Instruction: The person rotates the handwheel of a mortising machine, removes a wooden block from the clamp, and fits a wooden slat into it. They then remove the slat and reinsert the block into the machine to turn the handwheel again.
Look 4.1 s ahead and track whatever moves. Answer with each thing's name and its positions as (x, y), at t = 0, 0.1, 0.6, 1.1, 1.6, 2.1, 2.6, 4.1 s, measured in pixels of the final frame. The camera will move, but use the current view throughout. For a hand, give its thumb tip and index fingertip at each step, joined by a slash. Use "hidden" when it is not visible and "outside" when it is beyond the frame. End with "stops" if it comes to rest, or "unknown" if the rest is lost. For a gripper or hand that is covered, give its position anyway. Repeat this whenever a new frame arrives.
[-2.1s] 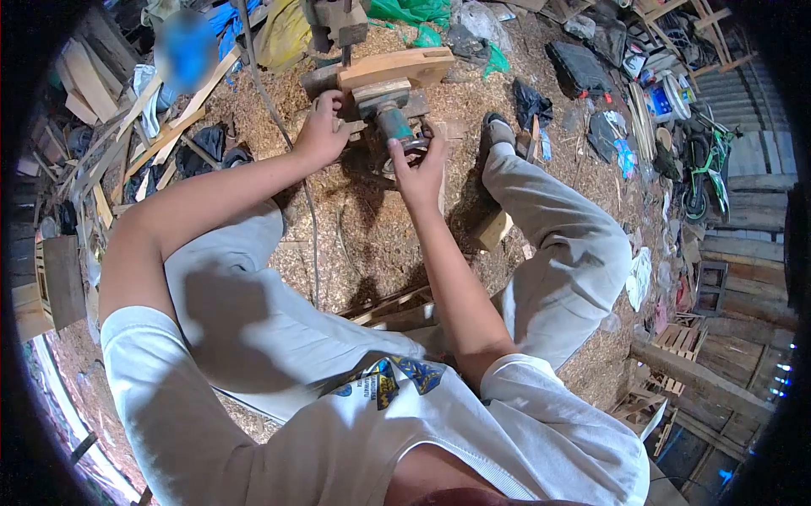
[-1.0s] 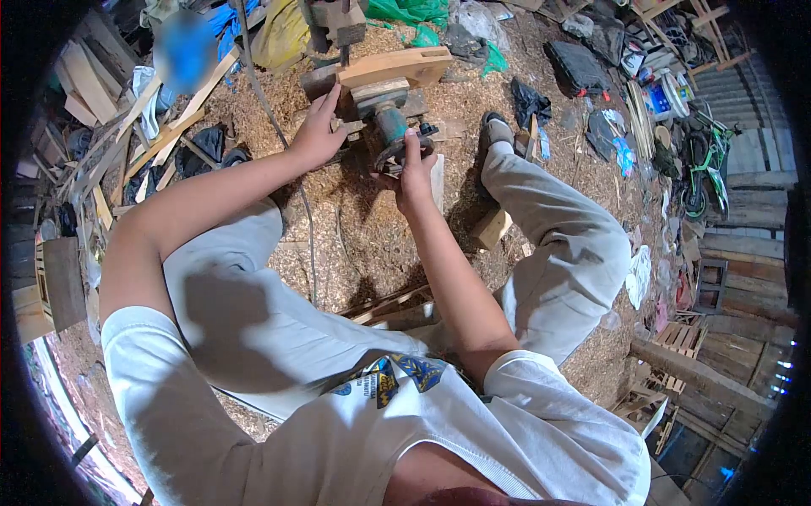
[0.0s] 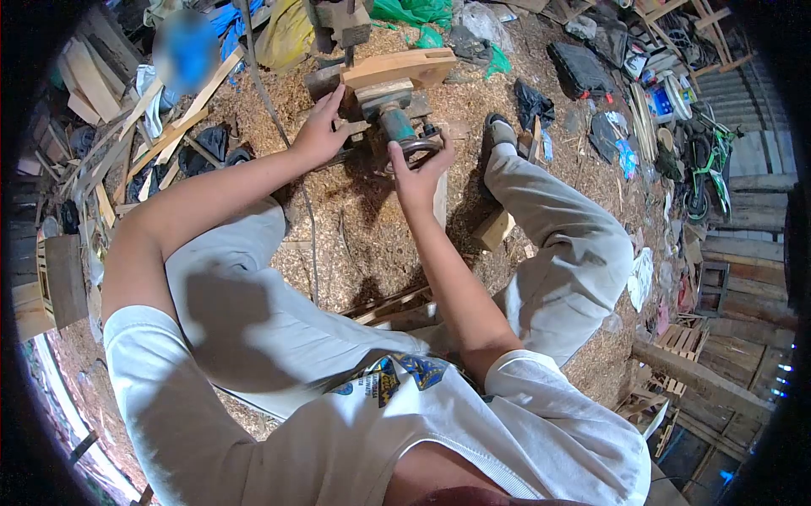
round metal handwheel: (414, 149) (413, 151) (402, 155) (409, 152) (399, 157) (407, 152) stops
right hand: (383, 151)/(438, 130) (384, 150)/(430, 137) (376, 168)/(429, 131) (374, 160)/(431, 125) stops

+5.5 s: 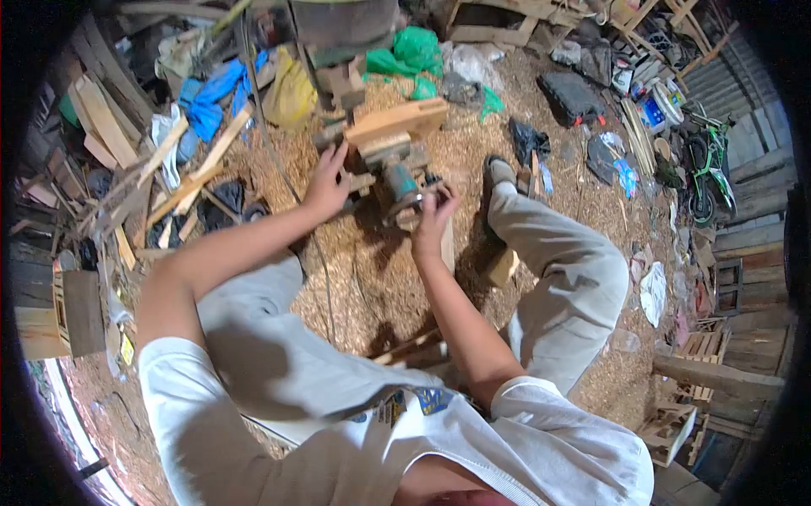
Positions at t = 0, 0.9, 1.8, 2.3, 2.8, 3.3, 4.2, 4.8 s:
left hand: (345, 176)/(342, 141) (381, 216)/(388, 205) (384, 247)/(417, 226) (371, 234)/(399, 214) (372, 237)/(398, 215) (373, 237)/(387, 217) (363, 233)/(394, 208) (358, 236)/(395, 209)
right hand: (421, 192)/(443, 182) outside unknown

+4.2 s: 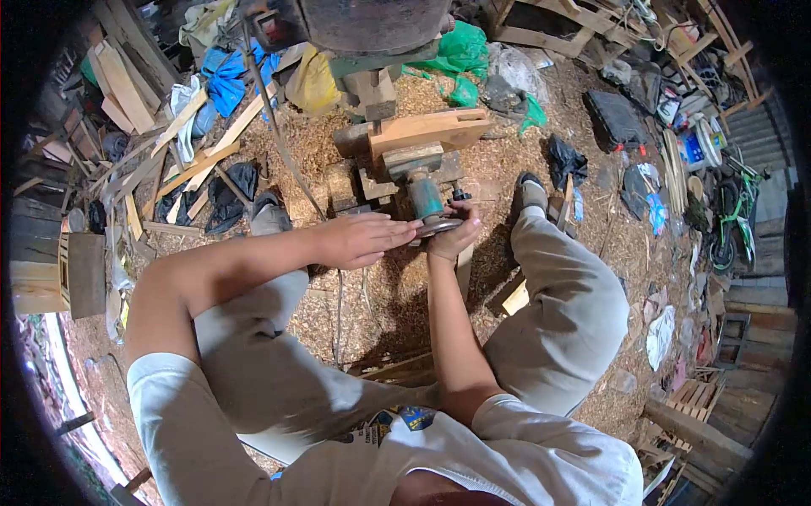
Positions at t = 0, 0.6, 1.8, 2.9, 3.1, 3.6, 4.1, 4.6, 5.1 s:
left hand: (376, 255)/(414, 234) (372, 253)/(415, 234) (366, 267)/(392, 248) (385, 331)/(341, 307) (399, 344)/(358, 317) (397, 346)/(359, 318) (389, 363)/(349, 334) (394, 348)/(355, 324) (398, 336)/(364, 310)
right hand: (477, 216)/(453, 205) (477, 217)/(453, 207) (461, 193)/(457, 184) outside outside outside (473, 96)/(463, 98) (458, 187)/(467, 181) (463, 190)/(460, 191)

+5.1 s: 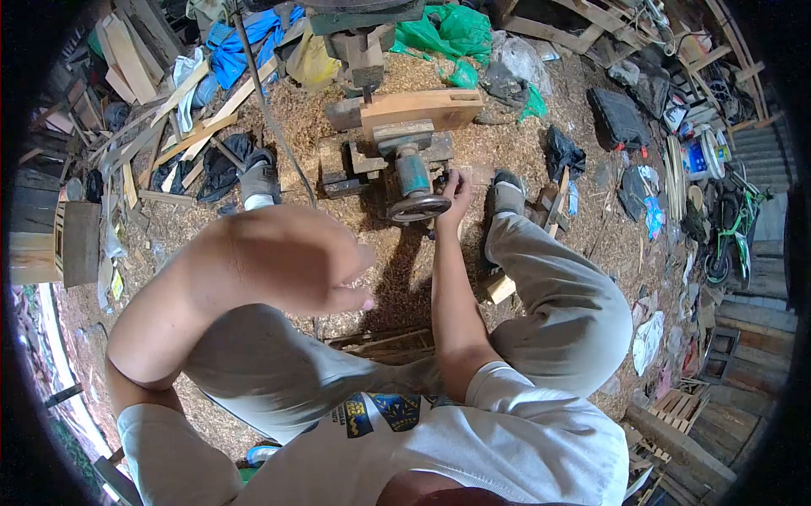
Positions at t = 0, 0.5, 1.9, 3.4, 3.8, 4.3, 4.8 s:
left hand: (362, 301)/(331, 273) (367, 308)/(332, 277) (343, 310)/(315, 278) (354, 307)/(331, 273) (355, 306)/(337, 271) (344, 300)/(328, 265) (343, 298)/(326, 265)
right hand: (453, 170)/(451, 171) (464, 167)/(446, 173) (453, 171)/(458, 173) (468, 170)/(442, 183) (461, 173)/(451, 182) (443, 170)/(440, 178) (432, 176)/(444, 174)

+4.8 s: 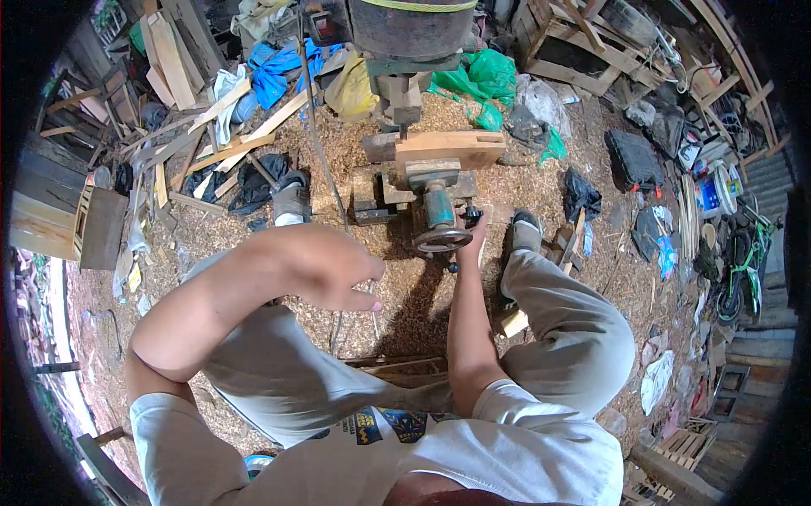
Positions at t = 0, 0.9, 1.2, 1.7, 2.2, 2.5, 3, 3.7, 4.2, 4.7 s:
left hand: (373, 307)/(358, 279) (367, 303)/(350, 279) (366, 307)/(354, 278) (374, 309)/(368, 277) (392, 306)/(381, 277) (400, 293)/(391, 265) (454, 106)/(475, 58) outside outside outside
right hand: (456, 212)/(467, 210) (475, 208)/(466, 217) (476, 209)/(464, 216) (479, 208)/(467, 213) (475, 207)/(465, 219) (474, 206)/(481, 214) (539, 56)/(524, 52) unknown

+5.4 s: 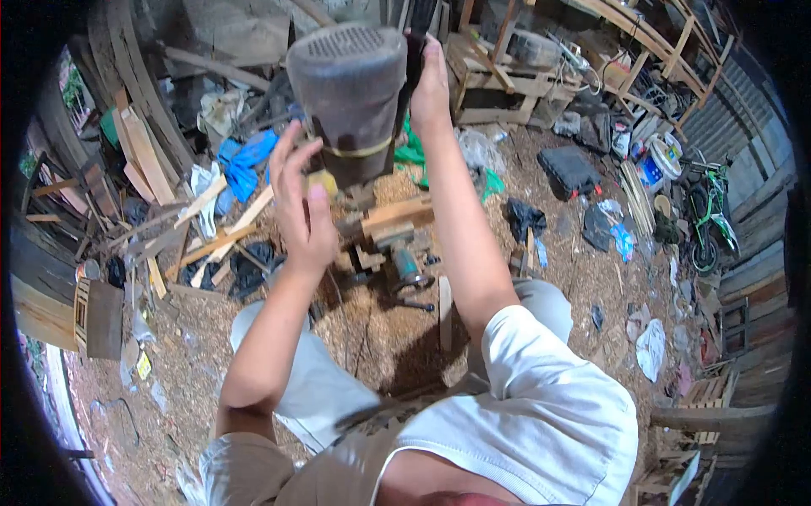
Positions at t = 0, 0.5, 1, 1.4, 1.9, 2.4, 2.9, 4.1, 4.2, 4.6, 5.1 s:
machine lever with black grip: (417, 32) (412, 84) hidden hidden hidden hidden hidden outside outside hidden hidden
left hand: (318, 180)/(316, 141) (282, 192)/(288, 149) (259, 184)/(279, 158) (242, 190)/(270, 171) (263, 196)/(284, 177) (293, 198)/(315, 199) (293, 201)/(313, 203) (267, 190)/(286, 196) (264, 187)/(277, 191) (297, 183)/(260, 164) (313, 176)/(254, 146)
right hand: (434, 45)/(410, 37) (434, 101)/(405, 89) (426, 220)/(415, 217) (420, 228)/(413, 233) (419, 230)/(412, 233) (418, 229)/(412, 234) (419, 229)/(411, 235) (425, 95)/(390, 86) (429, 89)/(394, 84) (433, 208)/(414, 206) (408, 234)/(409, 239)

